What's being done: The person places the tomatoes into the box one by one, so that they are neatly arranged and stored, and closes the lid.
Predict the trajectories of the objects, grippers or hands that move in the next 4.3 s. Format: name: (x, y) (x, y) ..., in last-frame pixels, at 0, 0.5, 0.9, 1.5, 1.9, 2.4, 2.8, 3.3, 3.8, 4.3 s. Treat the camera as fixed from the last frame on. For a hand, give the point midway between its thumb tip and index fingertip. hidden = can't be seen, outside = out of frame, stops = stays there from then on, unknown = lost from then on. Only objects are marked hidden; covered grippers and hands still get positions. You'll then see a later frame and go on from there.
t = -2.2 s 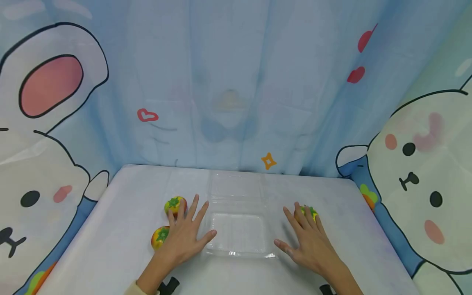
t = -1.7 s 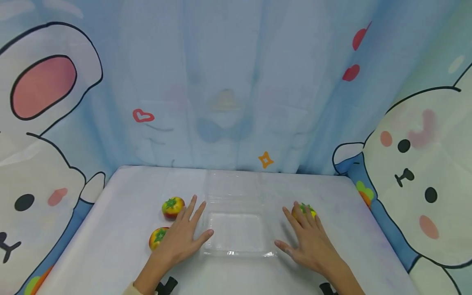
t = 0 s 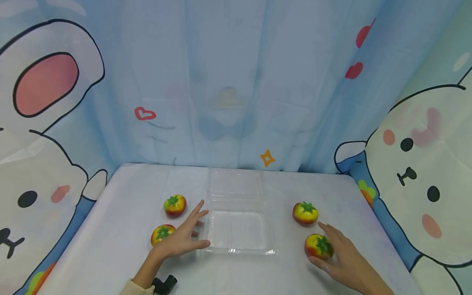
yellow-red tomato: (319, 247) (319, 247) (319, 247) (319, 247) (319, 247) (318, 245) (312, 241) (301, 237) (290, 233) (278, 228)
right hand: (322, 238) (325, 241) (326, 241) (324, 242) (324, 242) (323, 241) (319, 238) (308, 234) (297, 230) (286, 226)

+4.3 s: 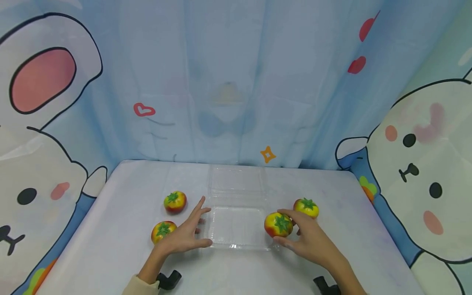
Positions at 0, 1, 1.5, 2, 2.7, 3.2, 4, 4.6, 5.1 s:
yellow-red tomato: (279, 225) (258, 228) (257, 229) (258, 232) stops
right hand: (287, 223) (266, 226) (266, 229) (267, 230) (270, 231) (271, 231) (294, 211) (315, 202) (320, 203)

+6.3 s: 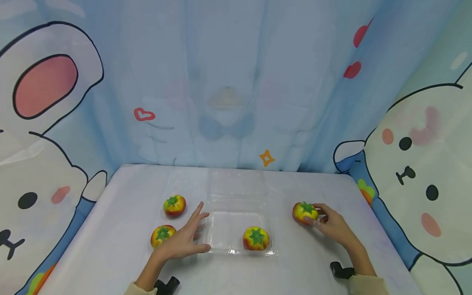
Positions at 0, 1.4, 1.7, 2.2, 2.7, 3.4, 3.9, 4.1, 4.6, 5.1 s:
yellow-red tomato: (305, 213) (292, 209) (287, 209) (276, 208) (266, 208) (257, 213) (256, 213) stops
right hand: (320, 210) (306, 207) (301, 207) (291, 207) (280, 207) (270, 212) (269, 211) stops

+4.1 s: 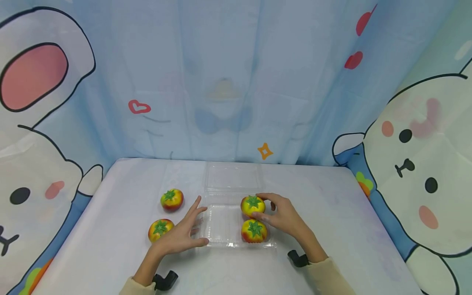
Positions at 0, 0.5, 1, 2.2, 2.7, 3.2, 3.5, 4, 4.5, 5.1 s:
right hand: (267, 204) (265, 206) (265, 206) (266, 206) (268, 205) (274, 207) (276, 213) (273, 227) stops

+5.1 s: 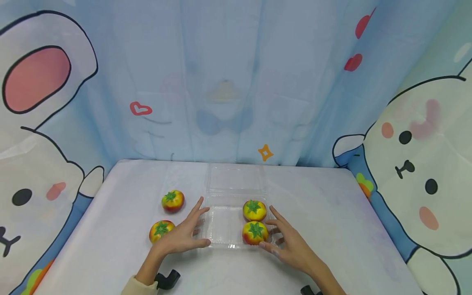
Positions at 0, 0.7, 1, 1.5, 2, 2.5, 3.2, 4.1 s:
yellow-red tomato: (162, 232) (162, 232) (162, 232) (162, 232) (164, 233) (163, 233) (166, 230) (201, 224)
left hand: (225, 221) (220, 220) (200, 220) (179, 230) (181, 230) (181, 229) (183, 226) (217, 221)

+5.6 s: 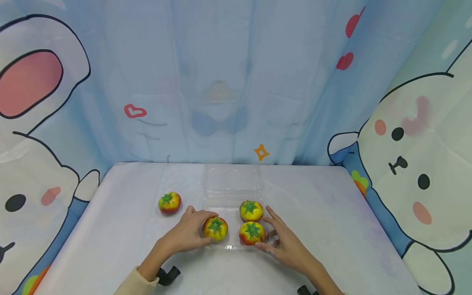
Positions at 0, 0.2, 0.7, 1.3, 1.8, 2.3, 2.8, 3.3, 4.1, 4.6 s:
left hand: (230, 226) (232, 226) (233, 229) (230, 223) (216, 209) (196, 198) (185, 197) (182, 198) (184, 201) (185, 201)

